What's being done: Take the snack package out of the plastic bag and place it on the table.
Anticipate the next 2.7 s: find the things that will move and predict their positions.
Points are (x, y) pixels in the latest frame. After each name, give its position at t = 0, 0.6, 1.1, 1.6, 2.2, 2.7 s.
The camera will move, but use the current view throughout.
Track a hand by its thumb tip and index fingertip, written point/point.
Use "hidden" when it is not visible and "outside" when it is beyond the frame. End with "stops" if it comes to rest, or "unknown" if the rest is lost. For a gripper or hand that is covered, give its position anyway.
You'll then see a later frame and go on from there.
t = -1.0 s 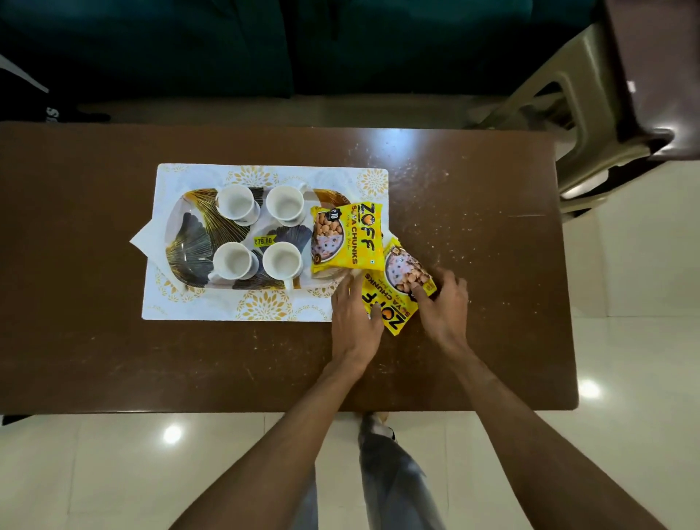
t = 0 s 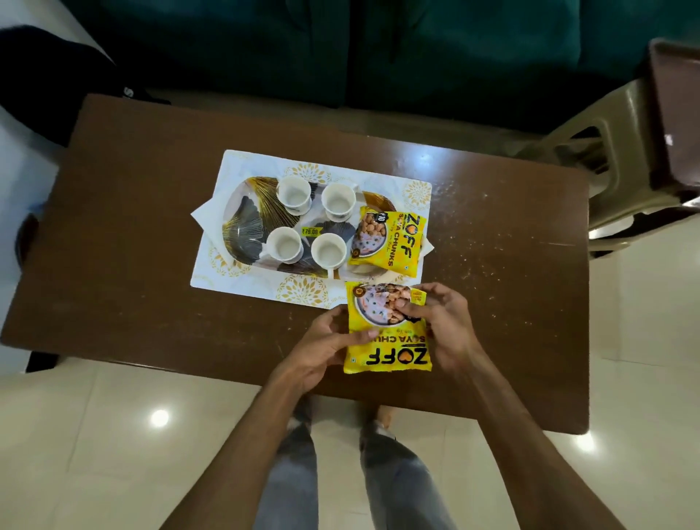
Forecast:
yellow soya chunks packet: (387, 327) (238, 241) (214, 196) (212, 187) (219, 216) (223, 212)
left hand: (378, 335)/(367, 312) (214, 237)/(220, 237) (185, 201)/(188, 198) (185, 217)/(179, 201) (212, 227)/(205, 220) (221, 232)/(205, 222)
right hand: (394, 309)/(406, 292) (251, 250)/(264, 231) (223, 191)/(221, 175) (225, 171)/(207, 166) (230, 220)/(239, 195) (238, 224)/(239, 195)

